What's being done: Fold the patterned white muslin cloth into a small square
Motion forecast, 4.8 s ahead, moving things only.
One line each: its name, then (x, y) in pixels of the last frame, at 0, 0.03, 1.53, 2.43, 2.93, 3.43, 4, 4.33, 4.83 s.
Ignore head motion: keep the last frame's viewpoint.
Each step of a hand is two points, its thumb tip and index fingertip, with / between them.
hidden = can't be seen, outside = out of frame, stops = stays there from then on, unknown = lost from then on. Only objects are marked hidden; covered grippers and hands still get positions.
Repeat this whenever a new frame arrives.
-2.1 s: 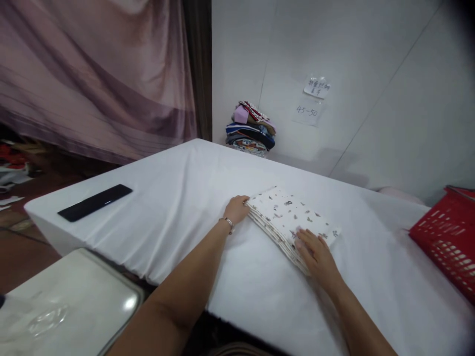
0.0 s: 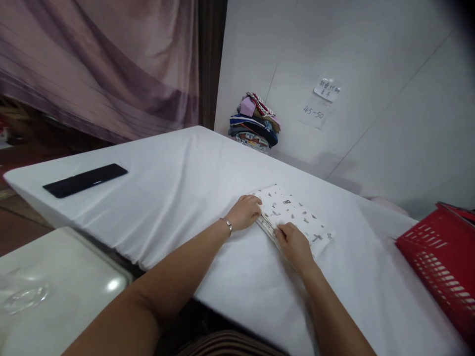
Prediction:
left hand: (258, 215)/(260, 218) (258, 215)/(260, 218) (257, 214)/(259, 216) (264, 219)/(259, 224) (261, 220)/(260, 222) (244, 206)/(248, 205) (249, 206)/(254, 206) (249, 207)/(252, 210) (253, 207)/(252, 210)

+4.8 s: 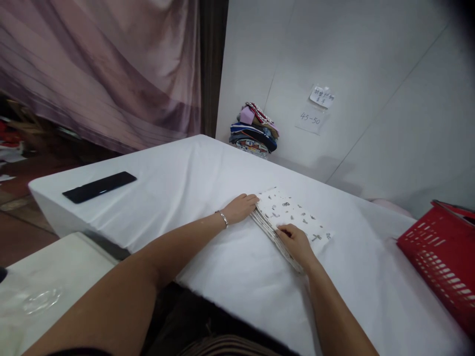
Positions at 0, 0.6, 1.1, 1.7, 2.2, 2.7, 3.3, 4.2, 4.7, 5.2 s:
left hand: (254, 208)/(253, 211) (252, 210)/(251, 213) (248, 210)/(251, 212) (246, 209)/(252, 209) (253, 211)/(256, 211) (243, 204)/(248, 202) (242, 203)/(246, 201) (270, 210)/(267, 201) (269, 211)/(266, 201) (263, 195)/(256, 193)
right hand: (279, 230)/(276, 229) (279, 229)/(275, 229) (277, 229)/(274, 227) (275, 233)/(269, 232) (276, 232)/(274, 235) (284, 246)/(279, 244) (287, 256)/(278, 244) (288, 257)/(283, 238) (291, 238)/(296, 226) (319, 231)/(328, 224)

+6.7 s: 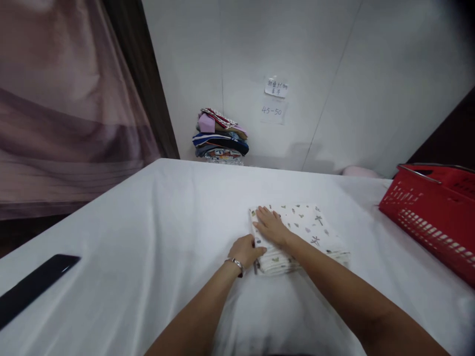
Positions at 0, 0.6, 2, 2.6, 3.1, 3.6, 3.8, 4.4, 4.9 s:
left hand: (264, 249)/(256, 249) (266, 248)/(257, 248) (261, 273)/(255, 277) (265, 266)/(263, 257) stops
right hand: (254, 225)/(254, 213) (277, 264)/(269, 249) (268, 271)/(262, 264) (273, 270)/(269, 257) (353, 247)/(348, 242) (339, 240)/(342, 249) (339, 238)/(340, 246) (339, 233)/(336, 242) (343, 242)/(333, 239)

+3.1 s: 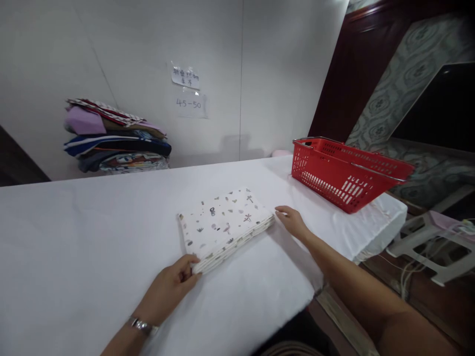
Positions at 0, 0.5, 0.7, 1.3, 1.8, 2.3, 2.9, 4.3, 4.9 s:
patterned white muslin cloth: (225, 223) (224, 226) (224, 224) (224, 224) (225, 224) (228, 225) (230, 225) (234, 225) (235, 225)
left hand: (200, 273)/(199, 267) (199, 273)/(198, 268) (199, 273)/(198, 268) (200, 273)/(199, 268) (200, 271)/(198, 267) (199, 270)/(197, 268) (200, 271)/(198, 267) (188, 276)/(208, 252) (201, 273)/(215, 249)
right hand: (276, 214)/(273, 212) (267, 212)/(270, 219) (266, 211)/(268, 217) (265, 207)/(264, 215) (269, 213)/(262, 214) (271, 222)/(264, 214) (275, 214)/(269, 215) (276, 213)/(269, 209) (274, 202)/(268, 197)

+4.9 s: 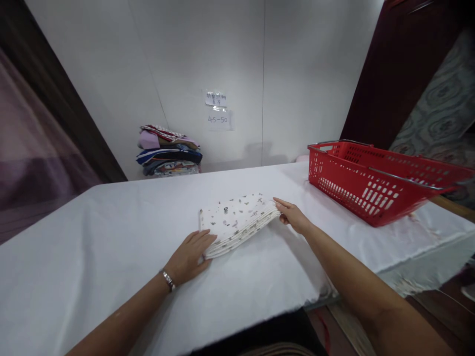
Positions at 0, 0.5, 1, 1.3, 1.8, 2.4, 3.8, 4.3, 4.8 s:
patterned white muslin cloth: (237, 221) (237, 218) (237, 220) (244, 216) (246, 232) (244, 252) (243, 254) (246, 253) (238, 253)
left hand: (206, 255)/(218, 238) (223, 253)/(232, 232) (212, 247)/(225, 229) (204, 228)/(210, 209) (184, 196)/(173, 168) (211, 216)/(208, 212) (212, 216)/(211, 221) stops
right hand: (276, 203)/(272, 199) (277, 202)/(272, 205) (276, 210)/(274, 204) (280, 220)/(273, 200) (304, 188)/(300, 180) (269, 209)/(269, 207) (269, 209)/(274, 211) (270, 207)/(272, 212) (242, 232)/(241, 213)

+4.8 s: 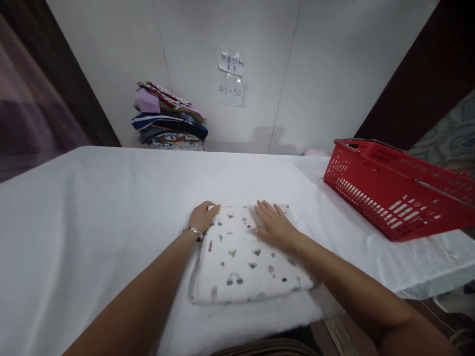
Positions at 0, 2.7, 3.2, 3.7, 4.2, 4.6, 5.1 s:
patterned white muslin cloth: (248, 251) (254, 246) (259, 151) (249, 216) stops
left hand: (220, 205)/(217, 210) (226, 207)/(223, 210) (201, 151)/(195, 98) (208, 254)/(227, 241) (246, 238)/(245, 232) (247, 237)/(247, 236) (248, 236)/(247, 239)
right hand: (256, 230)/(255, 207) (282, 204)/(280, 202) (312, 158)/(316, 126) (294, 233)/(282, 226) (283, 231)/(275, 228) (277, 228)/(272, 231) (278, 235)/(272, 231)

